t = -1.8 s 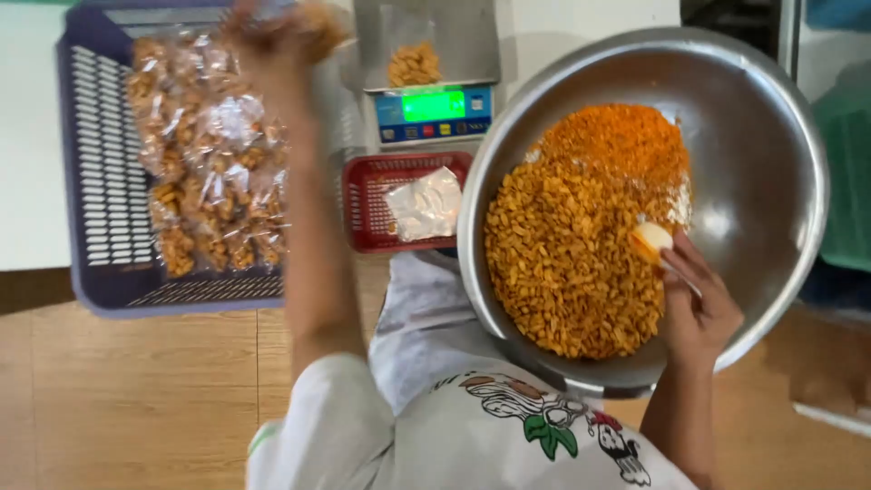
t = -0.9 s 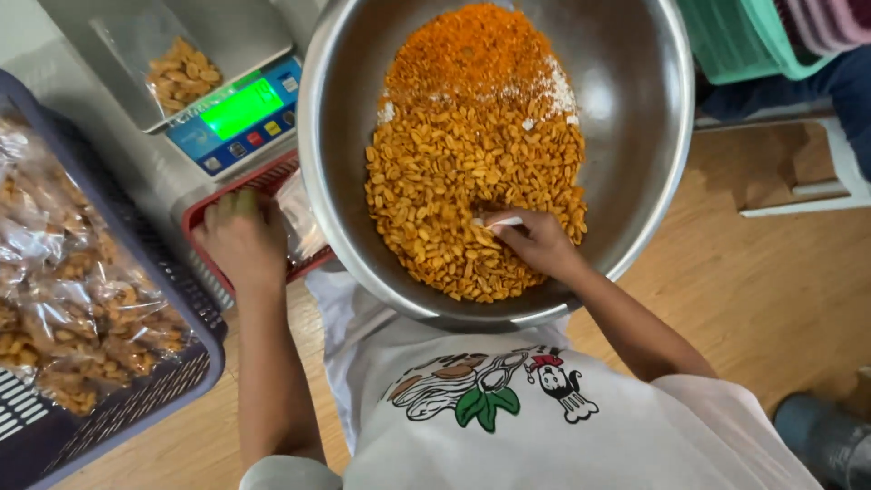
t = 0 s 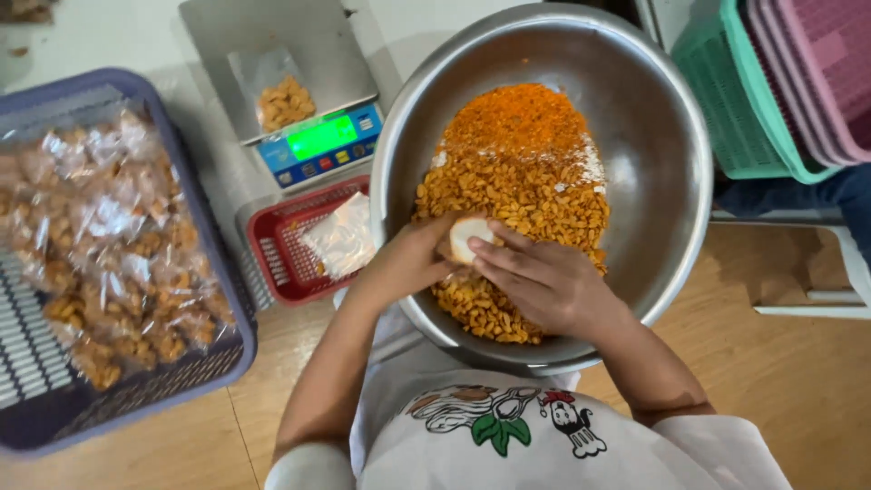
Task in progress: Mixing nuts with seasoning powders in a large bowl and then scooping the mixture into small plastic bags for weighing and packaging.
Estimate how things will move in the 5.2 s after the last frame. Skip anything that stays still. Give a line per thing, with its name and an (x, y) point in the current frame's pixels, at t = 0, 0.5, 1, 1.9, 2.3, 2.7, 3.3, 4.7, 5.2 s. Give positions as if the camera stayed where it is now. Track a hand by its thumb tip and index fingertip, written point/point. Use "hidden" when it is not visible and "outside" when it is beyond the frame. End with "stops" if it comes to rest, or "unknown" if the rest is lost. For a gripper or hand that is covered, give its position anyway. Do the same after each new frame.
white plastic measuring scoop: (468, 240) (606, 205) (537, 188) (506, 273) (509, 248) (497, 231) (495, 241) (484, 256) (497, 225)
small clear bag of nuts: (280, 98) (194, 159) (98, 226) hidden hidden hidden hidden hidden hidden
small clear bag of nuts: (456, 275) (287, 96) (274, 97) (274, 97) (274, 97) (274, 97) (161, 51) (281, 97) (281, 97)
small clear bag of nuts: hidden hidden hidden (338, 229) (473, 292) (462, 251) (276, 95) (190, 65) (460, 260)
left hand: (470, 276)/(472, 228) (272, 85)/(278, 73) (122, 216)/(98, 220) (319, 233)/(308, 225) (470, 294)/(471, 287) (486, 263)/(483, 224) (181, 37)/(135, 35) (163, 60)/(82, 60) (464, 289)/(475, 226)
right hand: (497, 272)/(476, 265) (614, 238)/(630, 217) (549, 211)/(551, 204) (518, 266)/(517, 257) (535, 246)/(531, 231) (533, 272)/(518, 261) (513, 261)/(501, 249) (502, 266)/(493, 249) (529, 251)/(516, 233)

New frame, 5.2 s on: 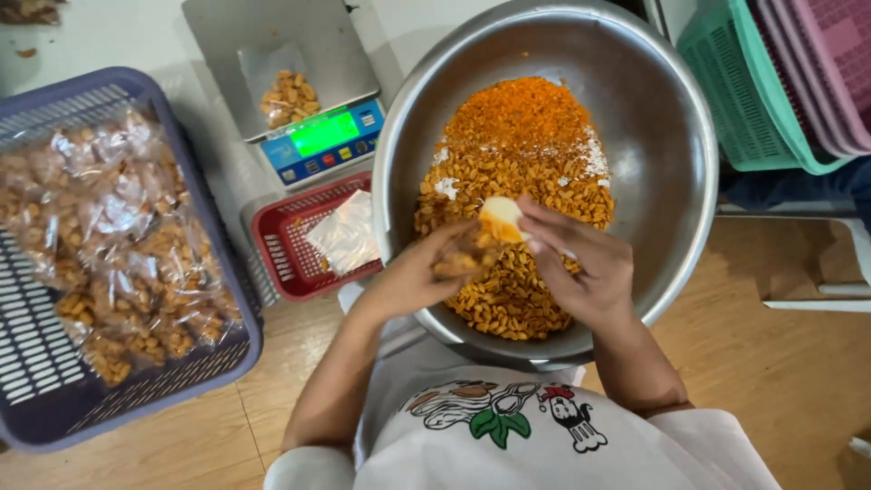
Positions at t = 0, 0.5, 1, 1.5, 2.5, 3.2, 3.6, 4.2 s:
white plastic measuring scoop: (502, 219) (558, 227) (510, 217) (554, 197) (460, 236) (528, 225) (533, 200) (501, 258)
small clear bag of nuts: (284, 93) (284, 93) (357, 177) (457, 249) (271, 113) (129, 202) (51, 252) hidden
small clear bag of nuts: (465, 255) (261, 85) (274, 105) (274, 105) (383, 297) (274, 97) stops
left hand: (470, 284)/(480, 221) (277, 88)/(265, 86) (335, 185)/(352, 163) (435, 223)/(453, 223) (412, 314)/(407, 286) (227, 77)/(230, 91) (95, 226)/(57, 235) (329, 222)/(316, 212)
right hand: (535, 245)/(522, 227) (580, 244)/(582, 225) (538, 240)/(537, 218) (573, 229)/(575, 214) (483, 242)/(469, 229) (544, 238)/(538, 223) (553, 221)/(542, 209) (513, 260)/(504, 257)

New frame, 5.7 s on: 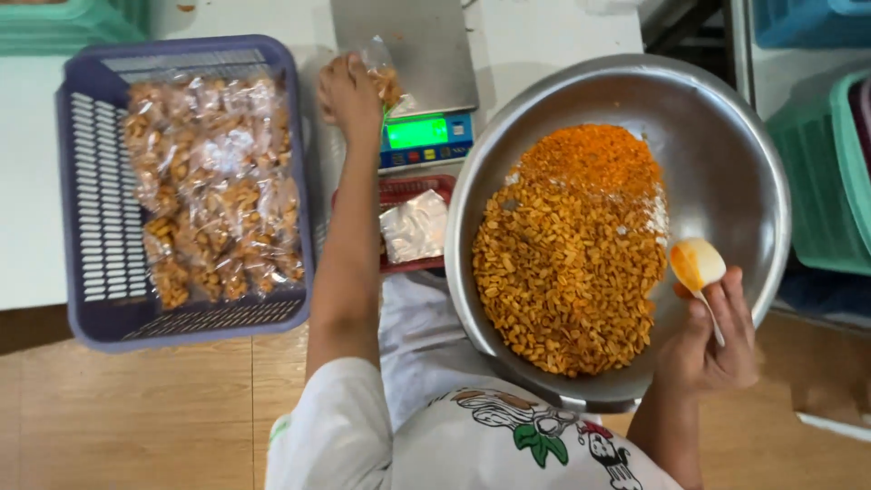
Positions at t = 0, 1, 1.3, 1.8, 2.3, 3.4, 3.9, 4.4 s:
white plastic measuring scoop: (698, 267) (583, 284) (558, 311) (583, 281) (652, 266) (585, 265) (562, 282) (591, 256)
small clear bag of nuts: (380, 82) (383, 94) (383, 94) (383, 94) (383, 94) (528, 292) (368, 85) (373, 89)
small clear bag of nuts: hidden hidden (410, 220) (534, 312) (557, 274) (403, 82) (276, 128) (167, 167)
left hand: (355, 60)/(350, 52) (408, 220)/(399, 206) (388, 225)/(378, 212) (531, 315)/(529, 295) (564, 260)/(574, 250) (522, 313)/(550, 258) (350, 78)/(326, 67) (171, 165)/(151, 162)
right hand: (698, 304)/(720, 293) (591, 302)/(592, 303) (564, 307)/(558, 298) (611, 282)/(604, 265) (668, 309)/(670, 299) (604, 292)/(597, 272) (586, 294)/(580, 274) (604, 276)/(598, 259)

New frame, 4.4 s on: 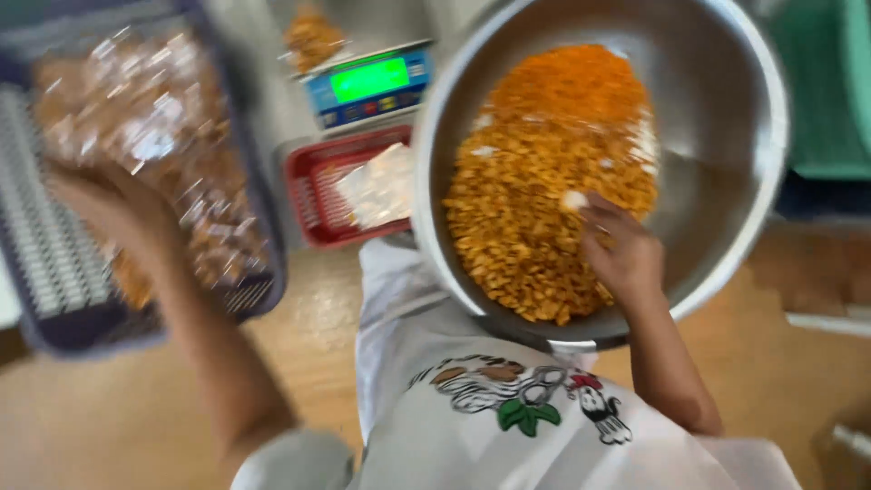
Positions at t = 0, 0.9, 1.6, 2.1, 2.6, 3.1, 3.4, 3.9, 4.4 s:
white plastic measuring scoop: (574, 203) (551, 256) (540, 232) (682, 197) (670, 197) (662, 203) (664, 207) (655, 206) (543, 233)
small clear bag of nuts: (310, 37) (310, 37) (310, 37) (310, 37) outside (542, 255) (541, 254) (539, 260) (318, 35)
small clear bag of nuts: hidden (369, 168) (506, 268) (450, 126) (386, 79) (322, 32) (322, 32) (322, 32) outside
left hand: (92, 162)/(68, 162) (349, 183)/(335, 170) (521, 265)/(520, 231) (426, 110)/(412, 111) outside (557, 239)/(571, 212) (546, 213)/(571, 214) (529, 206)/(561, 224) outside
right hand: (589, 223)/(581, 205) (556, 262)/(553, 255) (574, 257)/(562, 237) (682, 238)/(700, 223) (678, 233)/(689, 219) (665, 235)/(674, 224) (668, 233)/(677, 221) (663, 232)/(674, 220) (560, 254)/(552, 237)

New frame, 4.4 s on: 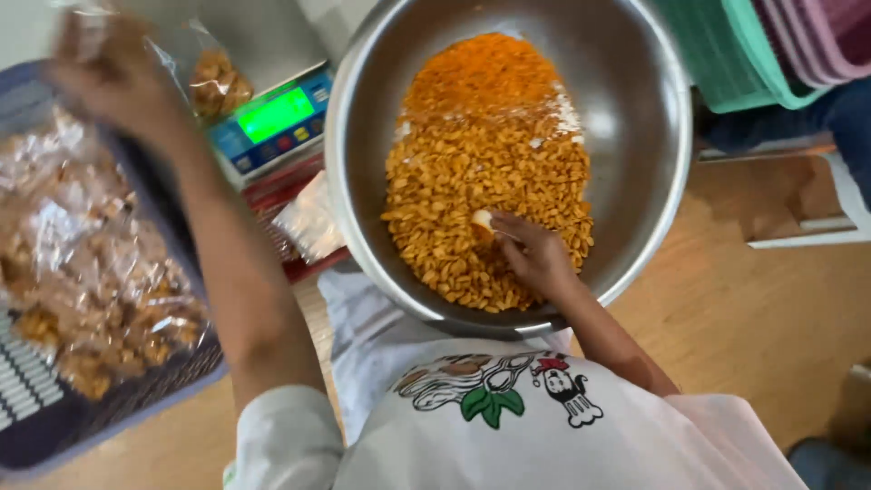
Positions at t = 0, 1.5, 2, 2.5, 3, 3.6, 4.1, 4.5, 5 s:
white plastic measuring scoop: (483, 225) (578, 178) (528, 210) (485, 238) (462, 235) (497, 224) (562, 188) (547, 186) (489, 186)
small clear bag of nuts: (93, 30) (202, 75) (202, 75) (202, 75) (202, 75) (202, 75) (202, 75) (67, 25) (464, 225)
small clear bag of nuts: hidden hidden hidden (319, 219) (458, 273) (466, 251) (349, 157) (191, 60) (191, 60)
left hand: (111, 35)/(69, 34) outside (324, 212)/(300, 192) (301, 231)/(290, 210) (467, 261)/(460, 223) (480, 279)/(470, 238) (326, 153)/(321, 155) (62, 15)/outside (471, 256)/(475, 187)
right hand: (504, 241)/(492, 226) (590, 202)/(592, 182) (574, 238)/(573, 233) (503, 232)/(496, 222) (497, 244)/(484, 230) (527, 234)/(511, 214) (591, 201)/(589, 184) (574, 212)/(573, 195) (526, 217)/(517, 205)

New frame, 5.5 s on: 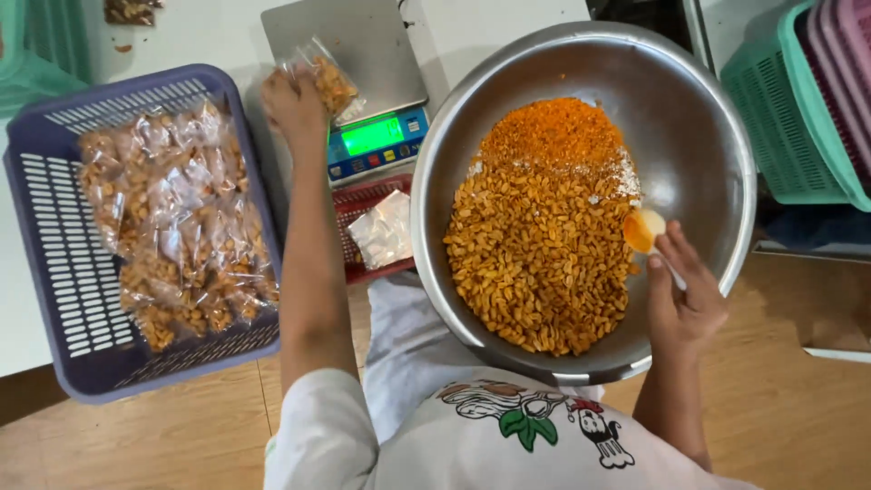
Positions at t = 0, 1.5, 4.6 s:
white plastic measuring scoop: (645, 231) (551, 251) (551, 251)
left hand: (299, 70)/(289, 62) outside outside
right hand: (654, 258)/(663, 244) (642, 272)/(644, 236) unknown

